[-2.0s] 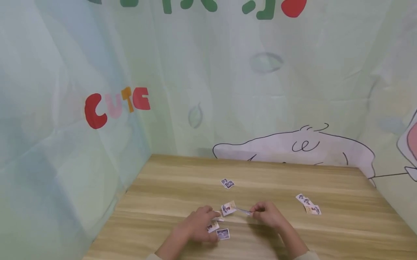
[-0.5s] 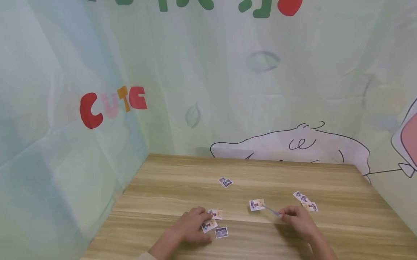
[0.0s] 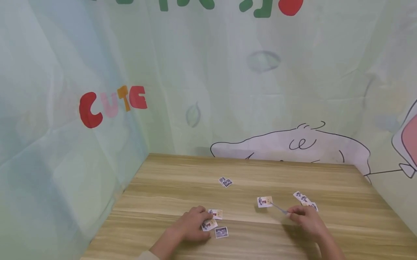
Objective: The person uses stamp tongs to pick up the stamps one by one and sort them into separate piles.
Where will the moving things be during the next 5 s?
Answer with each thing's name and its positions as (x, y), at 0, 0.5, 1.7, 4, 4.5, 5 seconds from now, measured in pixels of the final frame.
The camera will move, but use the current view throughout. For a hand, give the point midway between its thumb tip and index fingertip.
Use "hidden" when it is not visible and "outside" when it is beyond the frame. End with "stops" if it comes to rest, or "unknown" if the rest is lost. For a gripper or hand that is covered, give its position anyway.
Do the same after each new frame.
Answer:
metal stamp tongs: (281, 209) (292, 206) (324, 214) (331, 216) hidden hidden
orange and white illustrated stamp: (265, 201) (276, 198) (306, 202) (315, 204) stops
right hand: (279, 212) (289, 210) (319, 217) (327, 221) unknown

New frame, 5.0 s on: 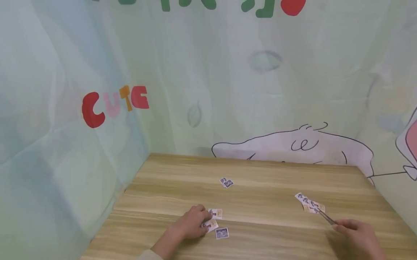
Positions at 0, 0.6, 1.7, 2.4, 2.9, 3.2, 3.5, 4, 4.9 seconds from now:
metal stamp tongs: hidden (311, 215) (273, 213) (251, 218) (239, 220) (234, 219) (232, 219) (233, 216) (231, 212)

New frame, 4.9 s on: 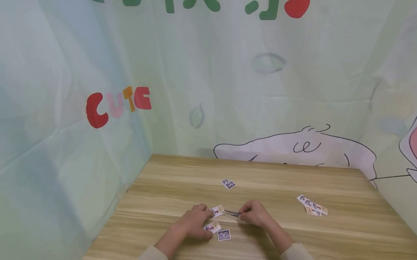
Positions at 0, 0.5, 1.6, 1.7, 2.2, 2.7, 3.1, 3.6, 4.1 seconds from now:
metal stamp tongs: (233, 214) (232, 215) (234, 216) (234, 215) (237, 216) (246, 216) (258, 215) (271, 214) (280, 211)
orange and white illustrated stamp: (217, 211) (216, 212) (218, 211) (218, 211) (220, 210) (229, 209) (242, 206) (254, 203) (266, 200)
left hand: (206, 222) (206, 223) (204, 226) (204, 226) (204, 227) (203, 229) (209, 234) (213, 244) (213, 243)
right hand: (232, 215) (230, 216) (234, 217) (234, 217) (235, 218) (244, 219) (257, 219) (268, 217) (278, 215)

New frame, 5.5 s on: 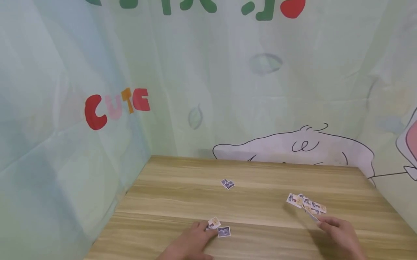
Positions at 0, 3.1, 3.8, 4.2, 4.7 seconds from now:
metal stamp tongs: (311, 214) (335, 223) (313, 219) (304, 221) (289, 220)
orange and white illustrated stamp: (295, 201) (323, 212) stops
right hand: (307, 219) (329, 225) (311, 223) (301, 224) (286, 221)

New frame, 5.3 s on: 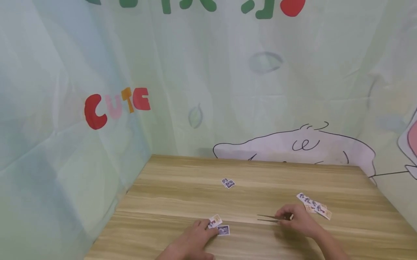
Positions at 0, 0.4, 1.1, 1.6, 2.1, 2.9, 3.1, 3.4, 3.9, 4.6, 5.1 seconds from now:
metal stamp tongs: (270, 218) (259, 217) (240, 219) (232, 218) (230, 218) (230, 220) (232, 219) (235, 216) (240, 217) (261, 216) (273, 218)
orange and white illustrated stamp: (214, 222) (214, 222) (214, 222) (214, 222) (214, 222) (215, 220) (216, 220) (219, 216) (224, 215) (244, 210) (256, 210)
right hand: (268, 218) (257, 217) (239, 218) (231, 217) (229, 218) (229, 218) (231, 217) (235, 215) (240, 217) (260, 218) (272, 219)

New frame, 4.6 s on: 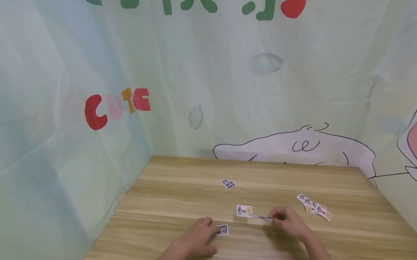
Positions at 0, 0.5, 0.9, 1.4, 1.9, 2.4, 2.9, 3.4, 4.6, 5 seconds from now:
metal stamp tongs: (261, 217) (274, 219) (285, 219) (295, 220) (309, 222) (320, 224) (326, 226) (331, 227) (338, 225) (338, 226)
orange and white illustrated stamp: (244, 211) (257, 211) (267, 210) (278, 210) (290, 211) (302, 213) (308, 214) (314, 215) (320, 213) (320, 214)
right hand: (261, 219) (272, 220) (282, 220) (293, 223) (306, 226) (318, 228) (324, 230) (328, 231) (335, 228) (335, 229)

